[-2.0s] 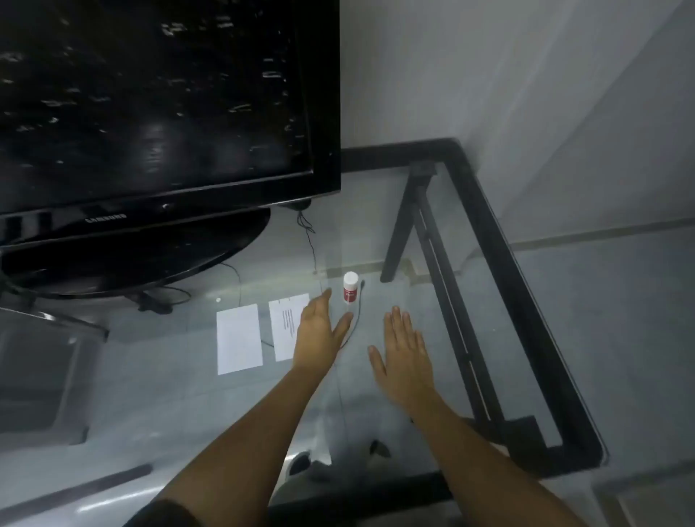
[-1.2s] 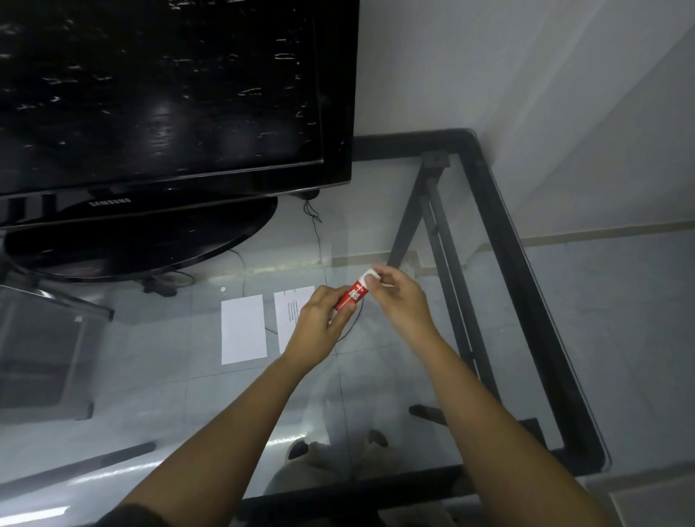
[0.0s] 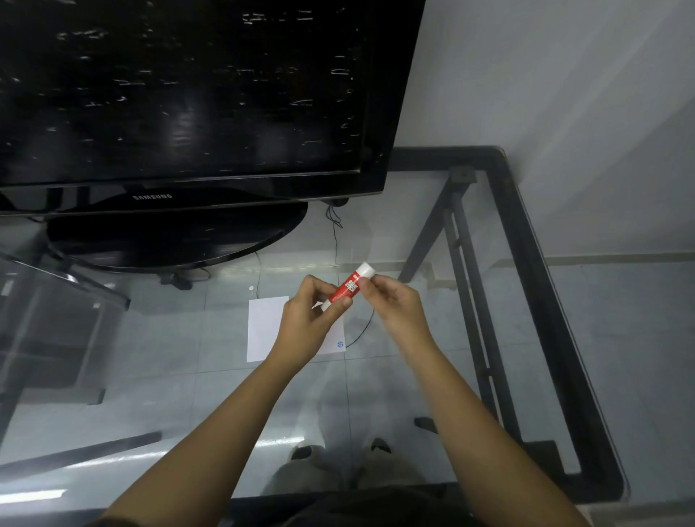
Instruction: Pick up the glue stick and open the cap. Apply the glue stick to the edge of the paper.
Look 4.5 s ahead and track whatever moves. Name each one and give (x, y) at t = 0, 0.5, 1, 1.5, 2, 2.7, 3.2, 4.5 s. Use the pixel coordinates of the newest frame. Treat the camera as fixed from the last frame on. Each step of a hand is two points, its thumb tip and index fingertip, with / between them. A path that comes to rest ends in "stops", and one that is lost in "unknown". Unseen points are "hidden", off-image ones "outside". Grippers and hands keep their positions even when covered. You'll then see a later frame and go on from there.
red and white glue stick: (347, 288) (346, 286) (338, 291) (335, 289) (336, 285) (330, 286) (289, 294) (308, 354)
left hand: (349, 297)/(337, 297) (324, 292)/(330, 302) (319, 304)/(320, 305) (318, 306)/(316, 301) (320, 308)/(312, 291) (316, 314)/(300, 287) (277, 310)/(274, 300) (316, 366)/(312, 353)
right hand: (358, 278)/(353, 282) (350, 271)/(345, 284) (341, 274)/(335, 288) (341, 272)/(335, 283) (341, 271)/(336, 281) (333, 273)/(326, 284) (325, 320)/(339, 283) (339, 366)/(346, 326)

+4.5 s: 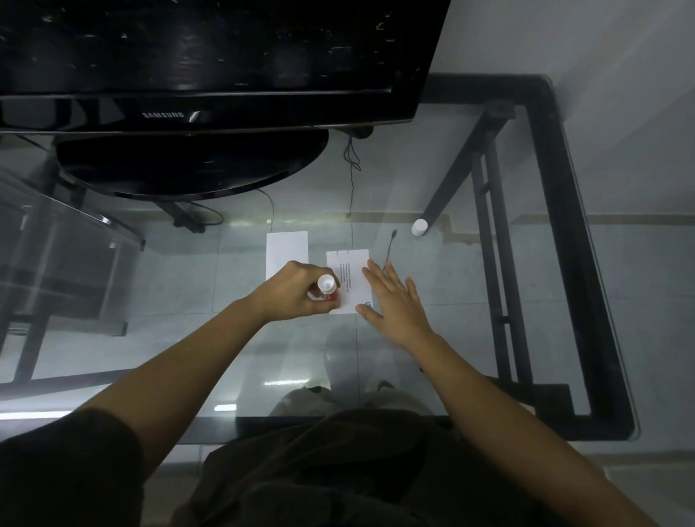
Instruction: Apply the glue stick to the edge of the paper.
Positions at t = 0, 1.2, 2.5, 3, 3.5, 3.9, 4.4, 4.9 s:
red and white glue stick: (328, 288) (341, 265) (353, 276) (355, 275) (361, 269) (362, 233) (329, 241) (390, 215)
left hand: (336, 300)/(332, 287) (349, 286)/(343, 276) (358, 295)/(350, 283) (364, 294)/(358, 282) (369, 288)/(359, 276) (371, 248)/(361, 238) (325, 242)/(326, 241) (397, 226)/(388, 213)
right hand: (358, 302)/(366, 264) (358, 301)/(377, 259) (358, 303)/(381, 258) (357, 303)/(382, 258) (358, 302)/(381, 258) (358, 303)/(381, 258) (358, 303)/(371, 262) (390, 287)/(420, 250)

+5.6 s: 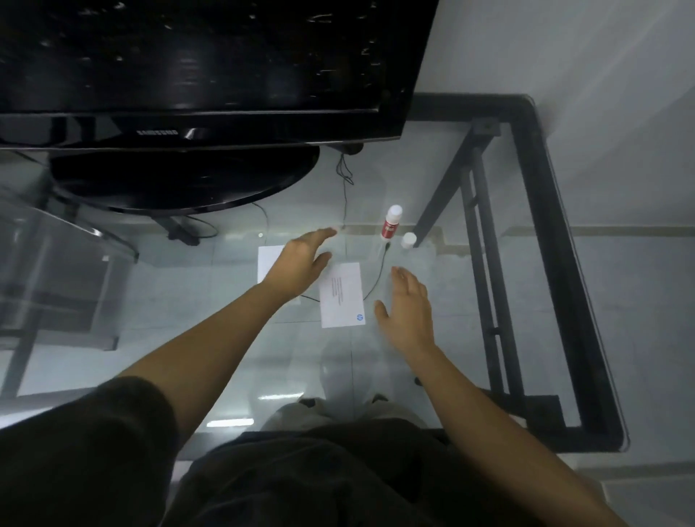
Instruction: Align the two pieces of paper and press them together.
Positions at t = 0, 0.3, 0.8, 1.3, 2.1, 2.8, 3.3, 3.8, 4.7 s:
white paper with printed text on one side: (341, 294) (340, 296) (388, 286) (403, 272) (346, 281) (344, 293) stops
blank white paper: (270, 264) (273, 285) (322, 305) (332, 345) (332, 345) hidden hidden hidden hidden
left hand: (323, 257)/(326, 233) (275, 303)/(274, 281) (326, 310)/(325, 289) (346, 291)/(341, 272) (339, 258)/(341, 260) (330, 275)/(321, 268) (327, 272)/(319, 272) (324, 268)/(317, 272) (328, 268)/(310, 264)
right hand: (373, 298)/(395, 266) (338, 315)/(367, 283) (383, 307)/(405, 276) (401, 298)/(409, 283) (368, 259)/(371, 250) (363, 277)/(365, 274) (364, 274)/(365, 273) (365, 271)/(365, 271) (361, 268)/(369, 264)

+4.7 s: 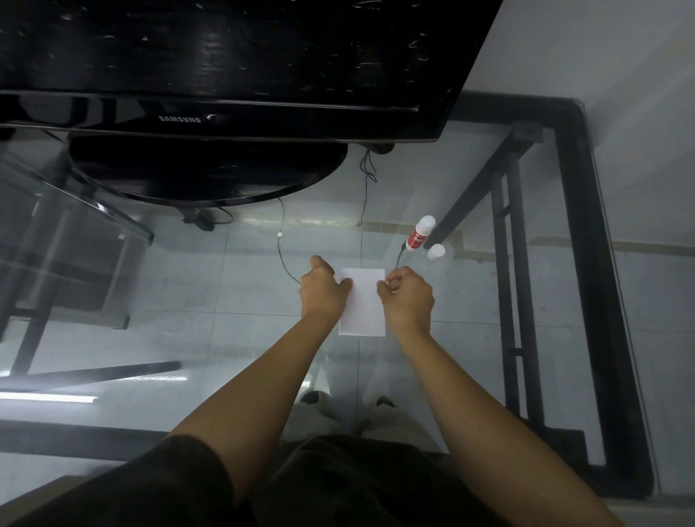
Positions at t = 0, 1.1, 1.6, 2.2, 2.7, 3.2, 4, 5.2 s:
left hand: (347, 275)/(328, 270) (338, 357)/(356, 314) (348, 312)/(346, 275) (348, 313)/(346, 276) (348, 312)/(346, 276) (349, 313)/(346, 276) (338, 315)/(353, 284) (356, 319)/(372, 287)
right hand: (382, 279)/(391, 275) (366, 306)/(372, 269) (365, 307)/(373, 268) (378, 345)/(371, 306) (381, 322)/(377, 285) (373, 315)/(367, 279) (369, 325)/(378, 273) (368, 324)/(399, 266)

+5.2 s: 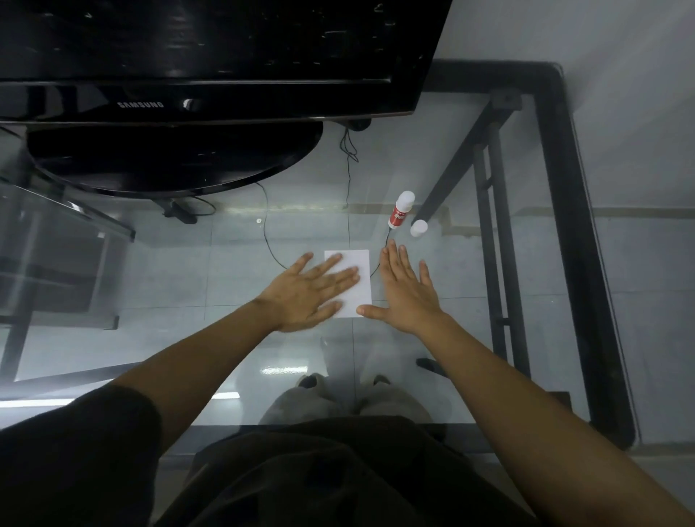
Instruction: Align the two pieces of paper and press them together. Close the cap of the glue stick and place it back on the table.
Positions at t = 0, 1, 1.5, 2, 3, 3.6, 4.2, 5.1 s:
red and white glue stick: (400, 211) (400, 211) (400, 211) (400, 211) (349, 190) (372, 197) (374, 185) (369, 182)
left hand: (343, 301)/(357, 268) (348, 277)/(350, 242) (345, 298)/(338, 265) (405, 219)/(392, 192) (301, 143)/(312, 174) (334, 209)/(339, 243) (343, 193)/(356, 219) (332, 188)/(348, 231)
right hand: (356, 306)/(384, 245) (356, 306)/(371, 250) (357, 303)/(366, 252) (401, 301)/(419, 261) (352, 169)/(344, 188) (384, 186)/(374, 193) (392, 171)/(383, 177) (389, 167)/(376, 172)

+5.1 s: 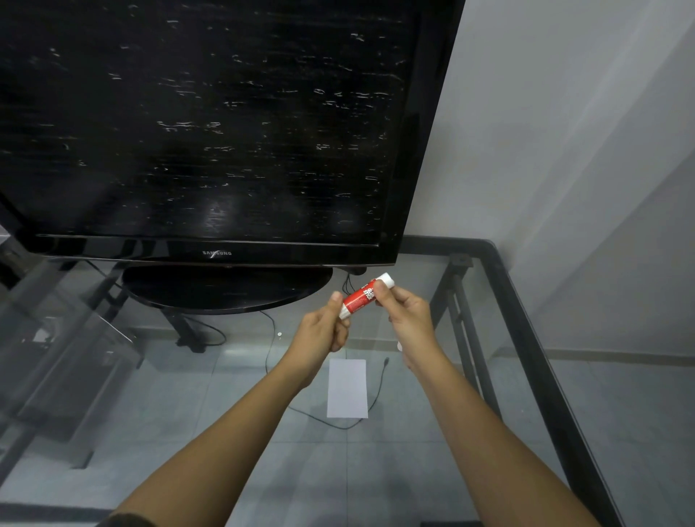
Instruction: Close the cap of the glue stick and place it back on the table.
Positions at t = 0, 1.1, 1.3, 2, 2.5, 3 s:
red and white glue stick: (364, 297) (358, 301) (345, 300) (346, 298) (368, 297) (367, 306)
white glue stick cap: (403, 343) (403, 343) (403, 343) (390, 289) (397, 282) (393, 292)
left hand: (342, 295)/(350, 325) (351, 321)/(340, 307) (338, 319)/(326, 305) (342, 316)/(329, 304) (359, 316)/(350, 299) (360, 319)/(354, 301)
right hand: (374, 284)/(367, 289) (377, 292)/(371, 293) (402, 306)/(403, 305) (389, 291)/(393, 278) (395, 284)/(395, 268) (378, 295)/(380, 290)

